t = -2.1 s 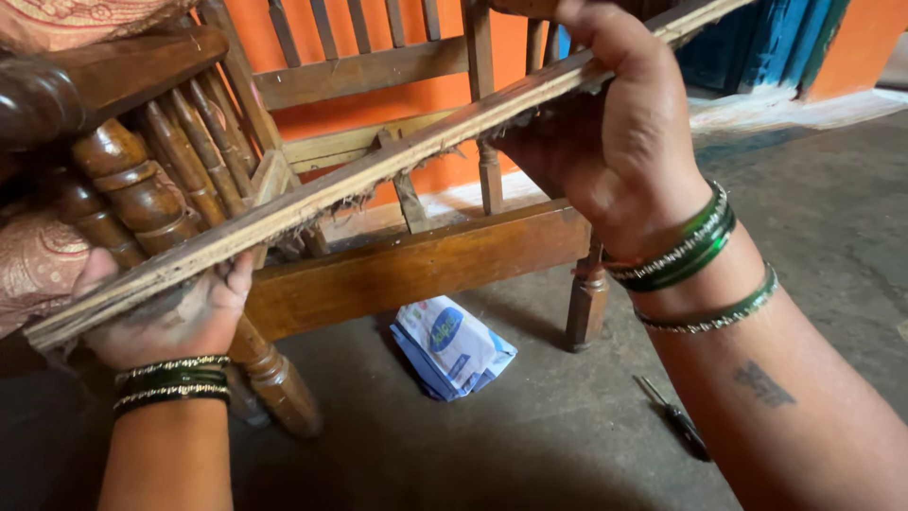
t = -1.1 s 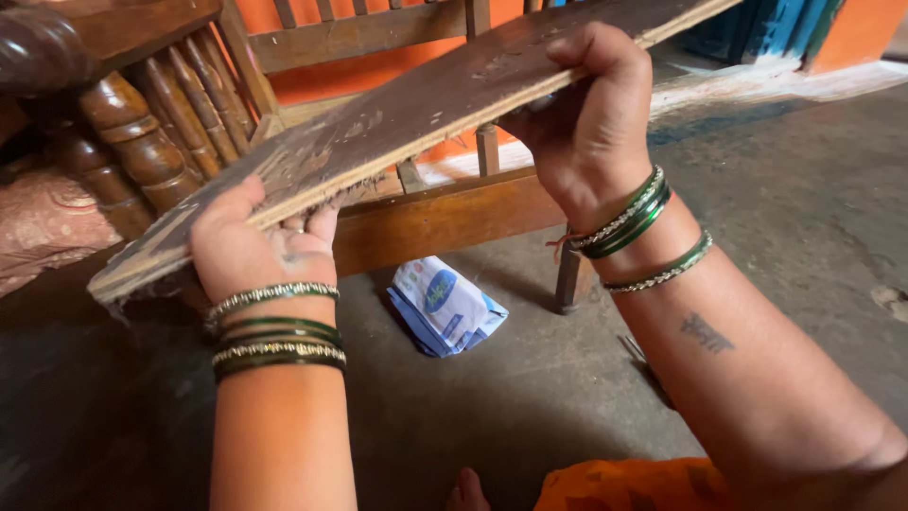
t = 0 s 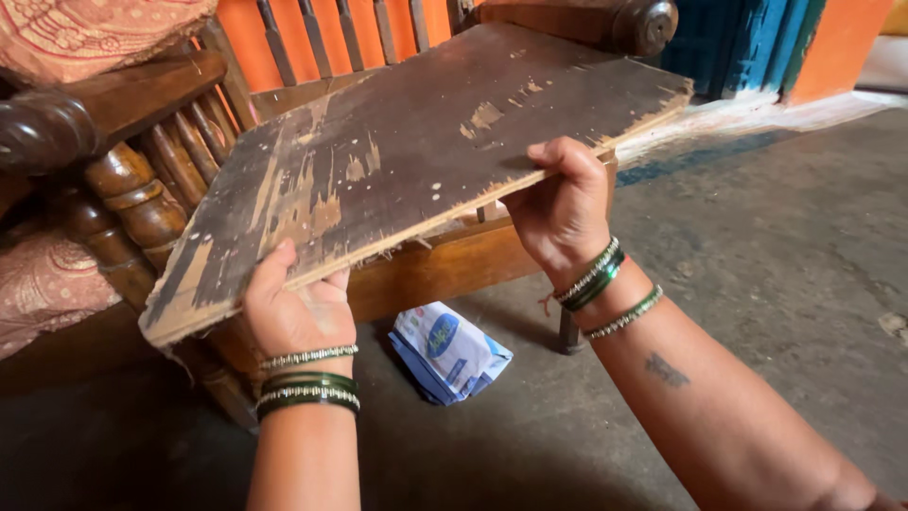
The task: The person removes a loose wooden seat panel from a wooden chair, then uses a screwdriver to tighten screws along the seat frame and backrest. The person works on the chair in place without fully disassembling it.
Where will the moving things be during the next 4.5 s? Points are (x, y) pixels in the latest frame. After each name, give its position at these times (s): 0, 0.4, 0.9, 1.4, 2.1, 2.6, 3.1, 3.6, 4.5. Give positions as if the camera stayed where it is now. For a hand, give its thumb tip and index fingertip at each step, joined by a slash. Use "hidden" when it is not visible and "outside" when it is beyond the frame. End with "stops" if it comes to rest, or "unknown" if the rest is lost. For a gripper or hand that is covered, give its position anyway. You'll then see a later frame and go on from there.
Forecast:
worn dark brown plywood seat panel: (404, 156) (394, 125) (381, 138) (387, 123) (386, 153) (388, 167) stops
left hand: (286, 244)/(275, 218) (276, 186)/(282, 171) (273, 161)/(284, 151) (285, 169)/(288, 160) (306, 185)/(305, 164) (307, 198)/(307, 187) (292, 217)/(301, 224) (309, 231)/(314, 231) (308, 228)/(322, 249)
right hand: (541, 145)/(539, 147) (508, 94)/(499, 90) (487, 70)/(486, 84) (481, 86)/(470, 85) (480, 158)/(474, 154) (485, 162)/(483, 167) (494, 150)/(483, 147) (497, 145)/(479, 147) (502, 175)/(489, 176)

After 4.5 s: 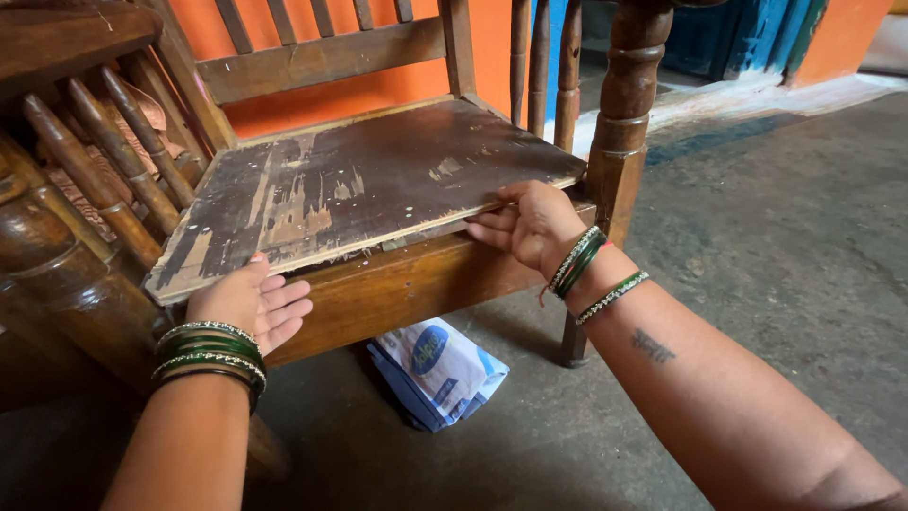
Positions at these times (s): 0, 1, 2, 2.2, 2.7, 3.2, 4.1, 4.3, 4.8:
black-handled screwdriver: hidden (704, 460) (704, 460) (704, 460) (704, 460) (704, 465) (528, 218) (509, 171) (471, 195)
metal screwdriver bit: hidden (665, 417) (665, 417) (665, 417) (665, 417) (604, 366) (449, 235) (454, 219) (438, 226)
left hand: (261, 257)/(281, 281) (280, 270)/(261, 251) (279, 270)/(264, 253) (280, 269)/(265, 254) (280, 271)/(265, 257) (275, 266)/(258, 251) (281, 269)/(263, 255) (286, 269)/(262, 257) (310, 273)/(264, 254)
right hand: (503, 187)/(487, 187) (499, 196)/(495, 213) (496, 198)/(494, 216) (513, 259)/(530, 284) (637, 404)/(659, 380) (665, 435)/(674, 427) (509, 239)/(476, 227) (499, 215)/(476, 209) (485, 228)/(472, 232)

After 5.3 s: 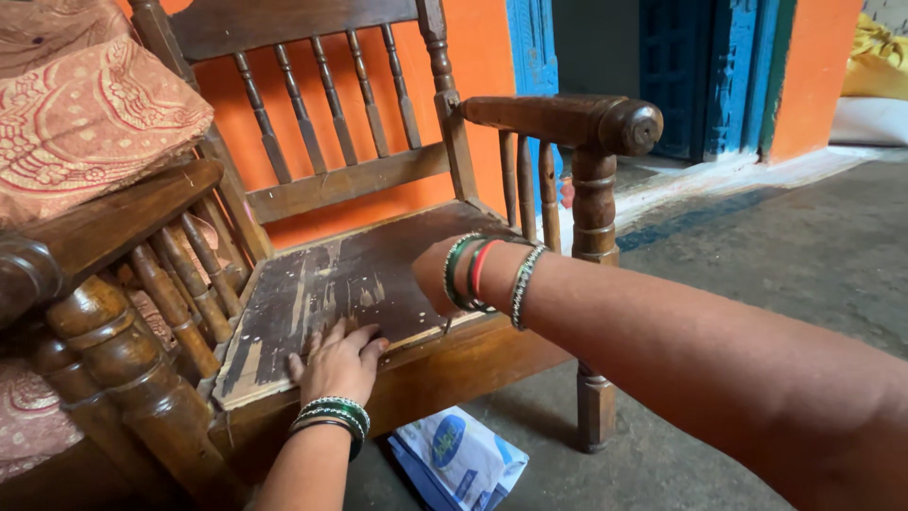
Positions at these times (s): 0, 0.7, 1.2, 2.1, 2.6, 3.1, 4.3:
black-handled screwdriver: hidden hidden (444, 319) (448, 342) (450, 358) (436, 315) (464, 233)
metal screwdriver bit: (447, 325) (443, 328) (440, 330) (444, 336) (446, 339) (441, 330) (454, 291)
right hand: (455, 303)/(454, 298) (457, 326)/(455, 317) (457, 307)/(447, 308) (430, 324)/(434, 315) (479, 376)/(460, 339) (473, 316)/(467, 324) (476, 259)/(468, 246)

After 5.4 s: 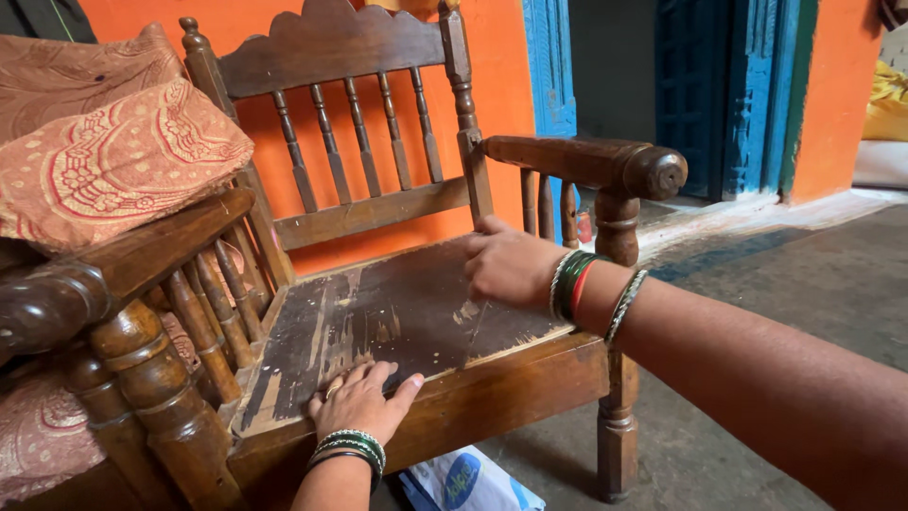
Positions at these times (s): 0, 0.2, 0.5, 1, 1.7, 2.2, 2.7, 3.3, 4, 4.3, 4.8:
black-handled screwdriver: (485, 298) (504, 302) (518, 299) (525, 301) (489, 271) (523, 304) (522, 354) (503, 375) (520, 395) (494, 362) (508, 391)
metal screwdriver bit: (472, 336) (485, 335) (490, 337) (503, 330) (441, 289) (486, 322) (482, 362) (481, 374) (482, 386) (456, 349) (461, 349)
left hand: (416, 379)/(389, 367) (416, 379)/(390, 369) (418, 379)/(389, 366) (489, 350)/(470, 327) (464, 303)/(467, 302) (478, 337)/(478, 326) (462, 377)/(478, 361) (489, 380)/(486, 364) (467, 378)/(474, 384) (431, 328)/(428, 340) (463, 331)/(486, 325)
right hand: (490, 295)/(488, 302) (504, 293)/(507, 303) (527, 303)/(521, 298) (534, 307)/(515, 299) (497, 279)/(482, 271) (525, 310)/(519, 291) (519, 365)/(504, 346) (508, 376)/(500, 366) (513, 366)/(514, 386) (496, 374)/(488, 363) (507, 369)/(489, 382)

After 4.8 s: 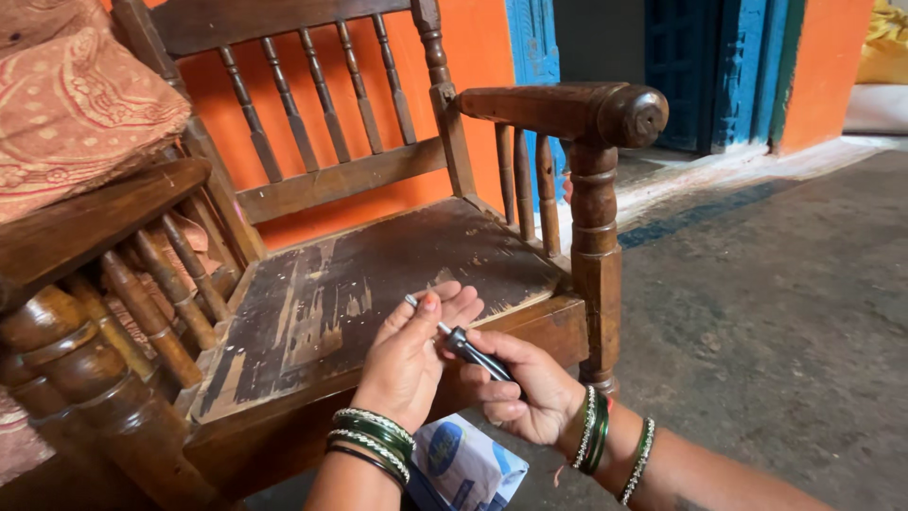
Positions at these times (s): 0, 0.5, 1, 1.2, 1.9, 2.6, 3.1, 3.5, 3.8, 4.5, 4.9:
black-handled screwdriver: (480, 358) (465, 338) (475, 358) (459, 341) (452, 343) (560, 260) (539, 266) (534, 271) (530, 273) (524, 277) (522, 273)
metal screwdriver bit: (428, 317) (424, 320) (421, 319) (420, 316) (414, 324) (530, 275) (534, 285) (532, 292) (530, 293) stops
left hand: (429, 298)/(455, 289) (418, 302)/(423, 310) (421, 307)/(430, 314) (434, 317)/(440, 321) (429, 322)/(439, 327) (472, 326)/(441, 303) (482, 343)/(441, 303) (483, 352)/(443, 308) (485, 353)/(442, 306) (485, 355)/(441, 310) (485, 349)/(440, 300)
right hand: (478, 335)/(460, 349) (457, 345)/(453, 339) (471, 340)/(462, 348) (459, 352)/(461, 332) (463, 348)/(463, 346) (570, 262)/(557, 253) (555, 251)/(542, 258) (527, 246)/(528, 253) (550, 268)/(550, 270) (512, 253)/(515, 260) (524, 311)/(530, 310)

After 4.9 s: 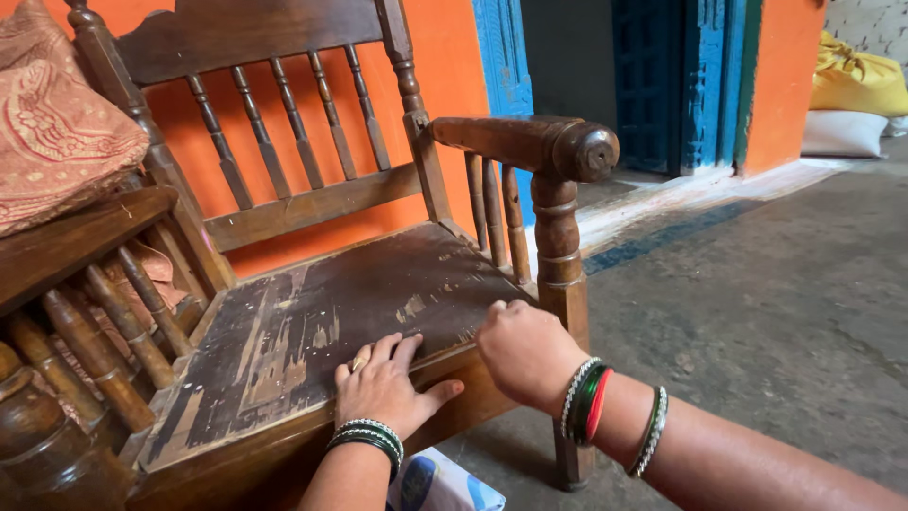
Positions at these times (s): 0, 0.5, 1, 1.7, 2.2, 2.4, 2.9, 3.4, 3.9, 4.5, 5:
black-handled screwdriver: (499, 304) (498, 299) (500, 297) (484, 259) (482, 288) (476, 263) (484, 255) (471, 263) (472, 274) (509, 288) hidden
left hand: (461, 387)/(415, 334) (462, 390)/(415, 342) (463, 391)/(416, 343) (462, 391)/(420, 338) (463, 391)/(418, 344) (463, 390)/(418, 341) (467, 390)/(420, 338) (466, 390)/(419, 339) (466, 388)/(419, 337) (456, 367)/(417, 333) (443, 352)/(425, 329)
right hand: (500, 347)/(506, 345) (487, 282)/(489, 277) (491, 285)/(484, 287) (466, 256)/(480, 255) (452, 279)/(469, 298) (450, 247)/(464, 282) (460, 237)/(463, 268) (447, 248)/(452, 279) (443, 257)/(455, 289) (508, 219)/(507, 259) (489, 210)/(486, 239)

